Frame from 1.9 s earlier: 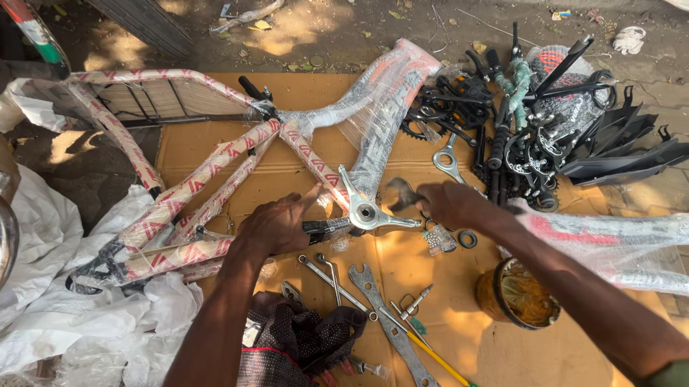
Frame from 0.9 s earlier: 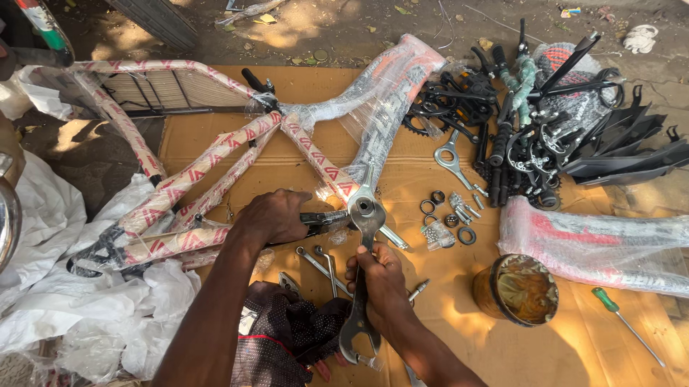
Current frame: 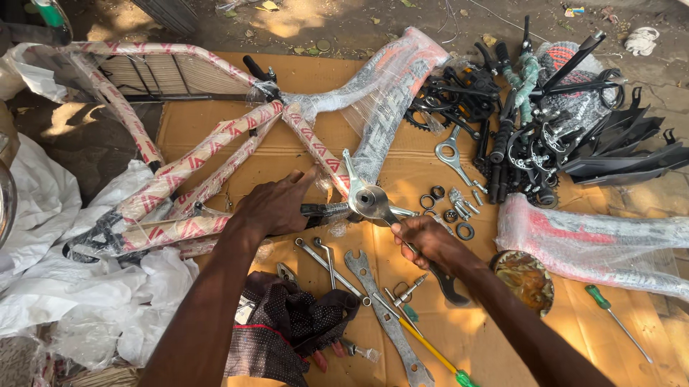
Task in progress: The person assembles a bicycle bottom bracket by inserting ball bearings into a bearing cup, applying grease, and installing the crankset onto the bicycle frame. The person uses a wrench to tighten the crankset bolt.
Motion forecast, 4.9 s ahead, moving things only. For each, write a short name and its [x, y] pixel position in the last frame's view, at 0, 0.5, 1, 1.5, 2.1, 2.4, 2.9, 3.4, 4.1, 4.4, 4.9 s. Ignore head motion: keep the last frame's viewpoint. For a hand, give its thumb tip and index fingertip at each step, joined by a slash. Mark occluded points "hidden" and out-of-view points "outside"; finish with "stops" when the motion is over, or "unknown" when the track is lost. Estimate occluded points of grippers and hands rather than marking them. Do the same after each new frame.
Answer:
large dark double-ended wrench: [415, 245] [424, 273] [462, 244] [464, 241] [477, 250] [413, 253] [423, 240] [430, 219] [431, 231] [433, 225] [431, 212]
silver two-armed bottom bracket tool: [365, 199] [365, 198] [366, 199] [365, 199] [365, 199] [367, 200] [367, 197] [367, 200] [367, 205] [368, 206] [371, 214]
left hand: [296, 225]/[311, 169] [298, 223]/[310, 175] [302, 216]/[308, 185] [301, 221]/[308, 184] [304, 215]/[307, 186] [302, 204]/[307, 188] [294, 215]/[304, 205] [328, 207]/[314, 188] [362, 167]/[355, 158] [364, 159]/[354, 162] [366, 162]/[357, 169]
right hand: [392, 227]/[399, 245] [414, 263]/[409, 261] [440, 235]/[443, 239] [439, 228]/[431, 219] [446, 241]/[445, 219] [401, 241]/[398, 217] [398, 222]/[392, 210] [406, 214]/[394, 197] [419, 237]/[394, 202] [419, 240]/[394, 204] [426, 230]/[389, 201]

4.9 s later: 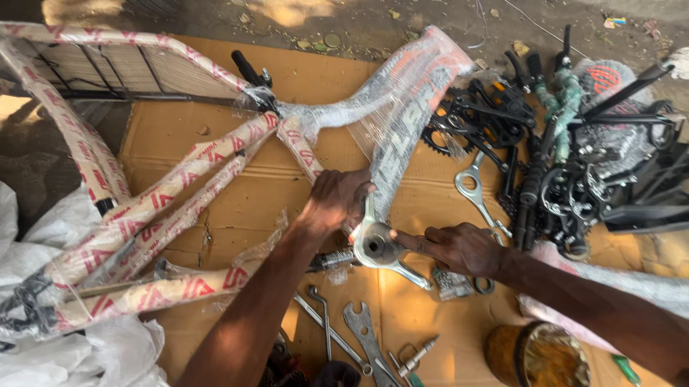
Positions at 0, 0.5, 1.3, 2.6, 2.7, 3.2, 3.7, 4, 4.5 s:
plastic-wrapped bicycle frame with rear rack: [294, 140] [294, 140] [301, 151] [291, 137] [293, 137] [294, 136] [292, 134] [291, 135] [242, 181]
large dark double-ended wrench: [441, 247] [431, 221] [433, 212] [437, 290] [403, 337] [358, 304] [356, 307] [353, 313] [349, 307]
left hand: [372, 184]/[361, 190] [371, 185]/[360, 187] [377, 178]/[363, 184] [371, 176]/[364, 170] [370, 178]/[364, 168] [367, 168]/[362, 167] [369, 165]/[360, 167] [366, 169]/[364, 163] [365, 162]/[352, 168]
right hand: [433, 265]/[395, 232] [424, 226]/[389, 211] [407, 228]/[424, 213] [438, 277]/[429, 272] [405, 314]/[395, 305] [348, 293]/[358, 276] [355, 275]/[344, 286] [356, 271]/[350, 296] [354, 274]/[347, 301]

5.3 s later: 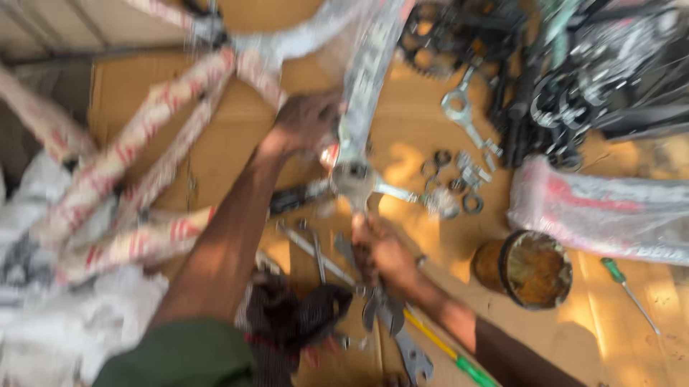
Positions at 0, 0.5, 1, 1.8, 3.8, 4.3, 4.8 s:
plastic-wrapped bicycle frame with rear rack: [258, 77] [269, 85] [280, 98] outside outside [680, 4] [507, 62]
large dark double-ended wrench: [369, 253] [434, 298] [467, 322] stops
left hand: [344, 103]/[337, 107] [291, 78]/[265, 83] [314, 104]/[309, 110] [640, 17]/outside unknown
right hand: [355, 222]/[359, 245] [418, 263]/[423, 259] [390, 108]/[371, 120] outside outside unknown

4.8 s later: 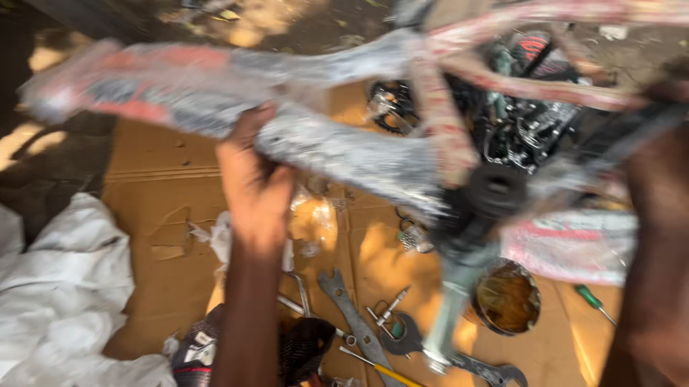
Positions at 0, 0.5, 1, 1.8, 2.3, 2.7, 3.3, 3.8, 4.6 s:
plastic-wrapped bicycle frame with rear rack: [431, 108] [301, 135] [297, 151] [282, 125] stops
dark metal bearing cup: [497, 188] [497, 188] [497, 188] [497, 188] [497, 188] [327, 174] [330, 169] [341, 164] [344, 164]
thin metal lock ring: hidden [333, 189] [333, 189] [333, 189] [333, 189] [327, 177] [353, 210] [374, 236] [351, 259]
crumpled white plastic scrap: [221, 236] [221, 236] [221, 236] [221, 236] [221, 236] [240, 258] [221, 296] [190, 277] [154, 311]
left hand: [292, 143]/[276, 103] [191, 175]/[193, 169] [291, 198]/[280, 179] [342, 189]/[318, 169] [286, 181]/[300, 189] [292, 209]/[301, 225] [250, 281]/[237, 265] [190, 274]/[191, 250] [191, 310]/[185, 283]
right hand: outside [428, 90]/[429, 73] [430, 131]/[415, 147] [395, 119]/[390, 110] [371, 159]/[355, 152] [331, 177]/[326, 169] [331, 175]/[318, 165] [380, 218]/[376, 218] [336, 174]/[335, 163]

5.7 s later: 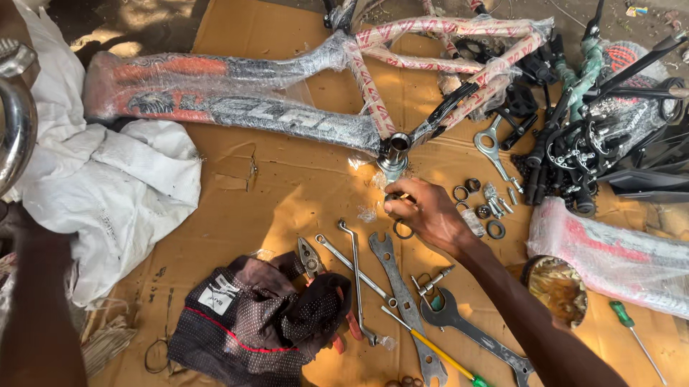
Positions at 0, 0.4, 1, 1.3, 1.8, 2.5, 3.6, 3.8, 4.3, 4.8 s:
dark metal bearing cup: [396, 198] [424, 202] [411, 231] [403, 229] [389, 227] [368, 223] [426, 228] [421, 229] [423, 218] [412, 210]
left hand: [17, 197]/outside [56, 236]/[21, 231] [354, 206]/[354, 203] [359, 211]/[378, 221] [358, 206]/[362, 211] [368, 211]/[375, 212] [420, 209]/[444, 226] [415, 209]/[439, 227] [422, 234]/[423, 204] [415, 228]/[413, 195]
right hand: [392, 208]/[393, 191] [437, 211]/[425, 194] [410, 239]/[412, 222] [416, 253]/[424, 227] [559, 345]/[554, 288] [523, 332]/[518, 284] [442, 284]/[447, 249] [447, 273]/[450, 236] [451, 288]/[451, 229] [435, 268]/[442, 225]

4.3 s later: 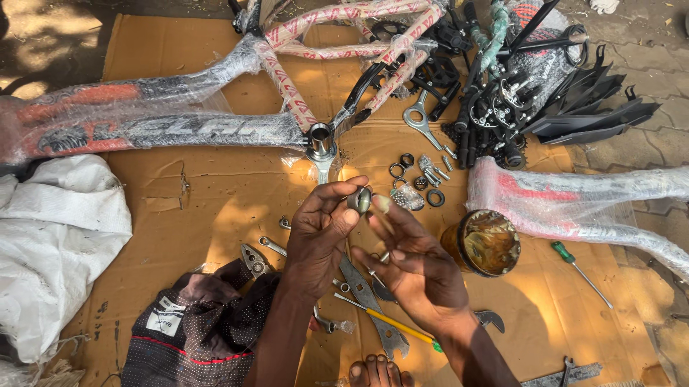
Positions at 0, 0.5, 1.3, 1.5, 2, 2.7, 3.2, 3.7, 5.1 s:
dark metal bearing cup: [361, 200] [350, 195] [345, 192] [352, 202] [350, 201] [351, 201] [348, 199] [323, 201] [330, 194]
small plastic bag of ball bearings: [406, 197] [406, 197] [406, 197] [406, 197] [406, 197] [406, 197] [406, 197] [406, 197] [338, 246]
left hand: [354, 214]/[352, 186] [348, 211]/[343, 180] [341, 204]/[341, 181] [338, 201]/[347, 188] [349, 216]/[333, 199] [351, 218]/[334, 194] [348, 217]/[331, 192] [308, 208]/[317, 189] [308, 198]/[335, 187]
right hand: [390, 260]/[382, 204] [379, 245]/[373, 203] [382, 249]/[376, 199] [393, 222]/[366, 198] [374, 258]/[359, 208] [384, 242]/[361, 204] [365, 252]/[366, 203] [418, 205]/[431, 186] [359, 241]/[350, 234]

